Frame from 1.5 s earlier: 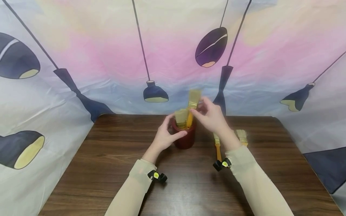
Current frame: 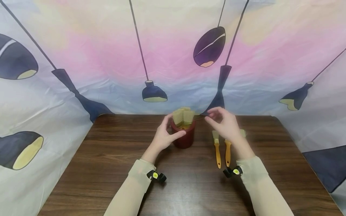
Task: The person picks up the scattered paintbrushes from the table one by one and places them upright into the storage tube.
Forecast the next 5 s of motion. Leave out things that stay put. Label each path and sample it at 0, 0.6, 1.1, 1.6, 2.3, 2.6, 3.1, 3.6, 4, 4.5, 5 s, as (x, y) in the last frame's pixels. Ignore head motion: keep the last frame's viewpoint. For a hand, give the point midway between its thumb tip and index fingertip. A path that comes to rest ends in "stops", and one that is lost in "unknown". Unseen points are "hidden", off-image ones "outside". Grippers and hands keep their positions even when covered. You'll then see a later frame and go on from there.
yellow-handled paintbrush: (243, 137) (243, 137) (245, 147) (246, 147) (246, 147) (245, 143) (241, 125) (219, 101) (198, 100) (183, 115) (180, 125)
right hand: (203, 116) (237, 131) (239, 141) (240, 144) (242, 143) (241, 139) (237, 122) (215, 99) (195, 100) (181, 113) (177, 121)

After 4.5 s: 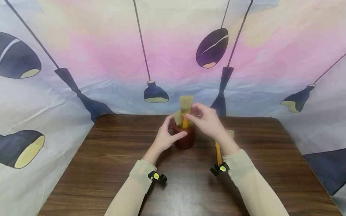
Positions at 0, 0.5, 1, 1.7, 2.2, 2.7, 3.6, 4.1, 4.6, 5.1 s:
yellow-handled paintbrush: (185, 115) (182, 126) stops
yellow-handled paintbrush: (230, 136) (230, 136) (230, 136) (230, 136) (230, 136) (230, 136) (240, 145) (239, 143) (242, 136) (245, 131)
right hand: (182, 114) (179, 122) (180, 123) (192, 118) (217, 124) (225, 137) (229, 143) (229, 141) (229, 133) (229, 130)

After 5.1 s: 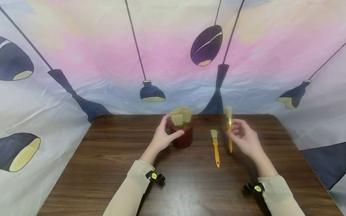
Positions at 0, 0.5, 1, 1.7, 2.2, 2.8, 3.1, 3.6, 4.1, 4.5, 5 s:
yellow-handled paintbrush: (230, 129) (225, 122) (211, 102) (188, 111) (183, 122) (181, 124) hidden hidden hidden hidden hidden
right hand: (226, 128) (221, 122) (208, 99) (187, 112) (185, 114) (183, 118) (188, 117) (205, 121) (214, 133) (214, 139) (212, 143)

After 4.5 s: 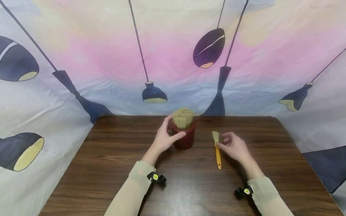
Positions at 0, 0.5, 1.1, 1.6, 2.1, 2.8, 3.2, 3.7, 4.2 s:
narrow yellow-handled paintbrush: (217, 149) (218, 150) (224, 148) (225, 141) (224, 132) (208, 104) (196, 105) (191, 115) (188, 124)
right hand: (216, 141) (213, 145) (218, 145) (220, 139) (220, 128) (204, 101) (193, 103) (189, 115) (186, 118)

